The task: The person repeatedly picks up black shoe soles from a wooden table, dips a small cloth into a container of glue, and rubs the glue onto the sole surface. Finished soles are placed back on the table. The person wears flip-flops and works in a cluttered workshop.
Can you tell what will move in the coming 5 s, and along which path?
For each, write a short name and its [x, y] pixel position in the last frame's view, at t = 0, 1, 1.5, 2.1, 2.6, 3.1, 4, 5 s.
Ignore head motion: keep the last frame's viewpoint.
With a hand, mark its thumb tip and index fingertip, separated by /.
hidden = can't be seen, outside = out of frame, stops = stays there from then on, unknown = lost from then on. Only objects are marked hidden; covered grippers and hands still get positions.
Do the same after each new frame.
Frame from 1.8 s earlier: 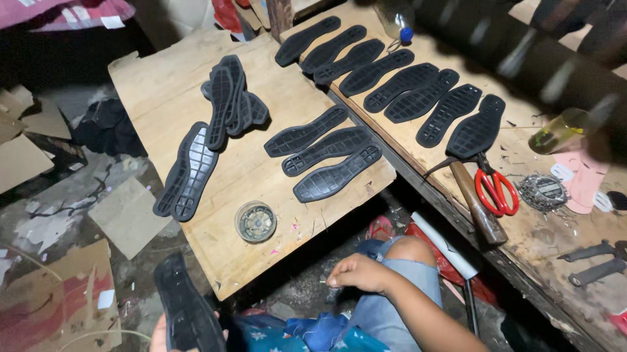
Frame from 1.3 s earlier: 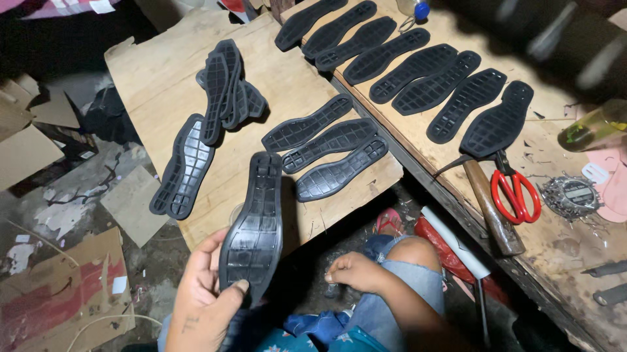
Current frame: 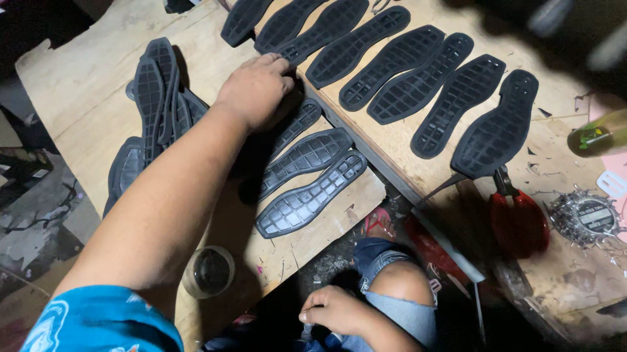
black rubber shoe sole: [272, 115] [258, 97] stops
black rubber shoe sole: [127, 171] [142, 178] [136, 187] [67, 314] outside outside outside outside
small gray cloth glue swab: [307, 328] [318, 285] [322, 283] [285, 280] [226, 237] [191, 304] outside outside
left hand: [288, 87]/[289, 86] [143, 214]/[129, 210] [181, 229]/[152, 206] [54, 334]/outside outside outside outside outside
right hand: [304, 318]/[306, 318] [315, 275]/[318, 280] [328, 276]/[320, 272] [305, 285]/[298, 271] [230, 240]/[224, 232] [210, 305]/[206, 289] outside outside

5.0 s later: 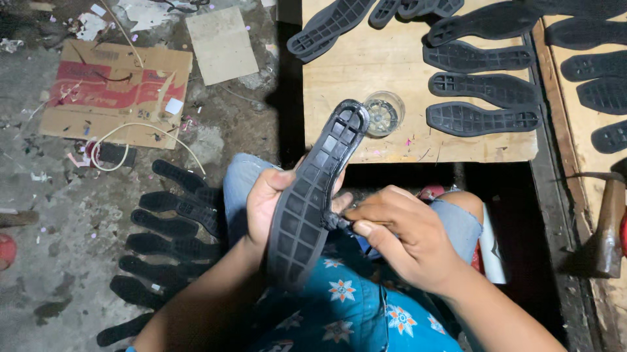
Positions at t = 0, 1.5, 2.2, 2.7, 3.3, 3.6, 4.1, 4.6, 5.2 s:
black rubber shoe sole: [315, 191] [336, 161] [360, 181] [352, 189] [334, 212] [335, 215] [335, 219] [329, 214] [346, 176]
small gray cloth glue swab: [339, 223] [331, 229] [350, 188] [346, 197] [340, 189] [354, 183] [396, 158] [371, 178] [355, 181]
left hand: [287, 172]/[334, 153] [315, 144]/[341, 110] [313, 144]/[375, 129] [305, 163]/[369, 145] [294, 172]/[359, 153] [295, 177]/[360, 158] [303, 192]/[360, 167] [301, 190]/[352, 164] [300, 134]/[366, 125]
right hand: [366, 226]/[357, 214] [354, 246]/[349, 231] [367, 205]/[367, 192] [373, 201]/[368, 189] [364, 224]/[354, 201] [371, 220]/[362, 195] [415, 176]/[413, 164] [381, 212]/[380, 196] [367, 210]/[365, 194]

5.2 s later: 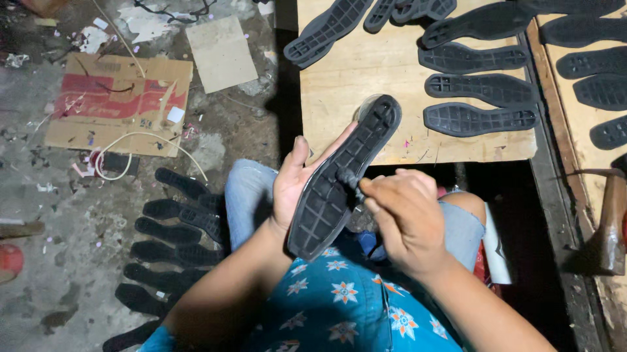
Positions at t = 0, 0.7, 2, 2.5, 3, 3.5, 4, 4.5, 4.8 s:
black rubber shoe sole: [343, 176] [327, 156] [336, 207] [331, 154] [325, 150] [297, 167] [291, 168] [381, 158] [375, 156]
small gray cloth glue swab: [351, 181] [320, 234] [404, 153] [357, 181] [314, 244] [374, 201] [422, 207] [410, 212] [416, 211]
left hand: [296, 136]/[361, 126] [269, 116]/[341, 101] [301, 195]/[358, 167] [290, 138]/[344, 108] [302, 132]/[334, 97] [266, 148]/[306, 131] [261, 187]/[284, 151] [339, 174]/[348, 133] [347, 171]/[354, 134]
right hand: [364, 209]/[361, 193] [347, 253]/[342, 237] [436, 165]/[428, 149] [384, 197]/[376, 181] [341, 260]/[330, 244] [403, 210]/[391, 197] [439, 211]/[427, 204] [423, 213]/[411, 206] [429, 212]/[416, 204]

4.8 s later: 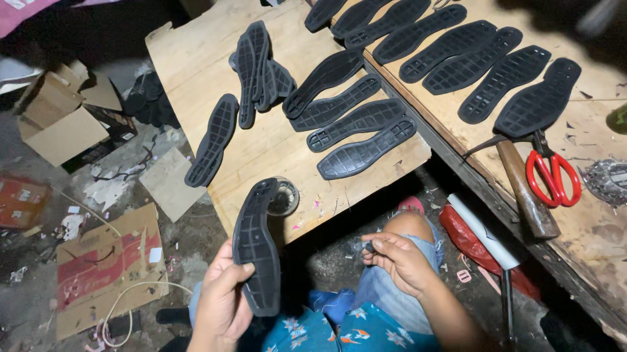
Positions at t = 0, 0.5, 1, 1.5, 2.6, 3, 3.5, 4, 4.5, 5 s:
black rubber shoe sole: [257, 246] [277, 164] [306, 52] [308, 57] [302, 64] stops
black rubber shoe sole: [213, 139] [213, 139] [213, 139] [213, 139] [212, 142] [161, 280] outside [212, 331] [217, 331] [224, 326]
small gray cloth glue swab: [367, 246] [372, 249] [381, 263] [378, 266] [365, 239] [307, 206] [286, 193] [282, 185] [233, 267] [249, 242]
left hand: [252, 264]/[252, 224] [262, 189]/[269, 158] [287, 62]/[295, 44] [287, 68]/[278, 51] [221, 170]/[197, 161] [118, 294]/[114, 270] outside/[232, 322] outside/[218, 280] outside/[233, 279] outside/[240, 291]
right hand: [378, 242]/[366, 239] [384, 244]/[370, 243] [400, 254]/[384, 248] [404, 260]/[391, 241] [374, 231]/[364, 232] [324, 206]/[320, 199] [295, 195]/[289, 188] [293, 183]/[291, 176] [257, 274]/[250, 258] [272, 249]/[268, 237]

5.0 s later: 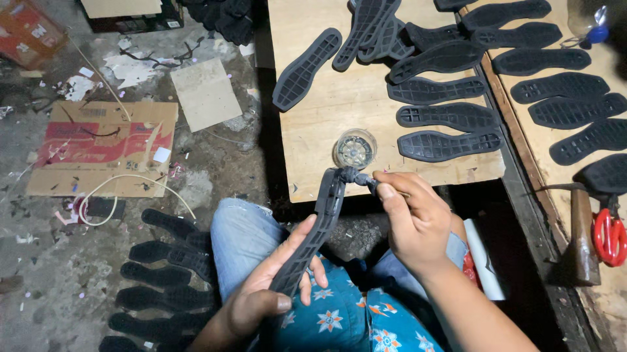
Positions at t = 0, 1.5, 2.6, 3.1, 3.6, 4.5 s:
black rubber shoe sole: [309, 244] [289, 239] [309, 241] [308, 230] [327, 207] [338, 176]
small gray cloth glue swab: [358, 178] [394, 222] [351, 225] [344, 236] [362, 208] [339, 253]
left hand: [287, 304]/[314, 220] [253, 249]/[307, 216] [274, 255]/[330, 203] [278, 221]/[333, 203] [293, 201]/[345, 181] [310, 179]/[355, 135]
right hand: [383, 194]/[378, 181] [433, 224]/[416, 216] [367, 253]/[363, 228] [369, 247]/[358, 229] [389, 225]/[377, 211] [375, 248]/[362, 240]

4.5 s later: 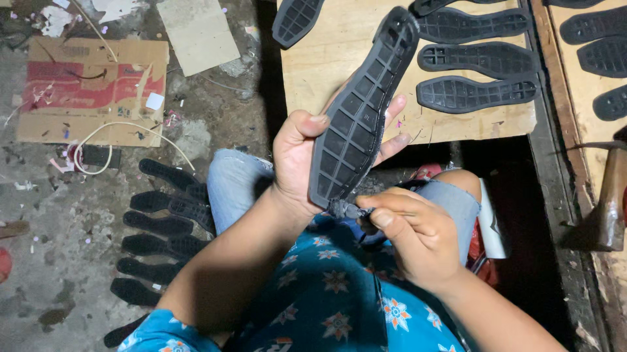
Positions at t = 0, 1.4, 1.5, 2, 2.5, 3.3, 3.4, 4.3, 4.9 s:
black rubber shoe sole: [362, 110] [360, 163] [352, 160] [339, 179] [334, 192] [319, 207] [320, 208] [312, 204] [324, 191]
small gray cloth glue swab: [347, 209] [354, 158] [328, 194] [404, 137] [319, 197] [373, 148] [345, 170] [358, 169] [325, 193]
left hand: [318, 123]/[374, 70] [303, 126]/[376, 111] [299, 130]/[371, 113] [247, 160]/[349, 136] [269, 146]/[354, 138] [281, 168]/[352, 150] [284, 169]/[353, 148] [293, 170]/[342, 148] [313, 156]/[348, 136]
right hand: [388, 205]/[373, 196] [367, 210]/[352, 183] [361, 222]/[342, 195] [425, 173]/[428, 147] [344, 221]/[338, 194] [379, 181]/[378, 159] [372, 190]/[370, 168] [384, 188]/[379, 170] [348, 215]/[340, 196]

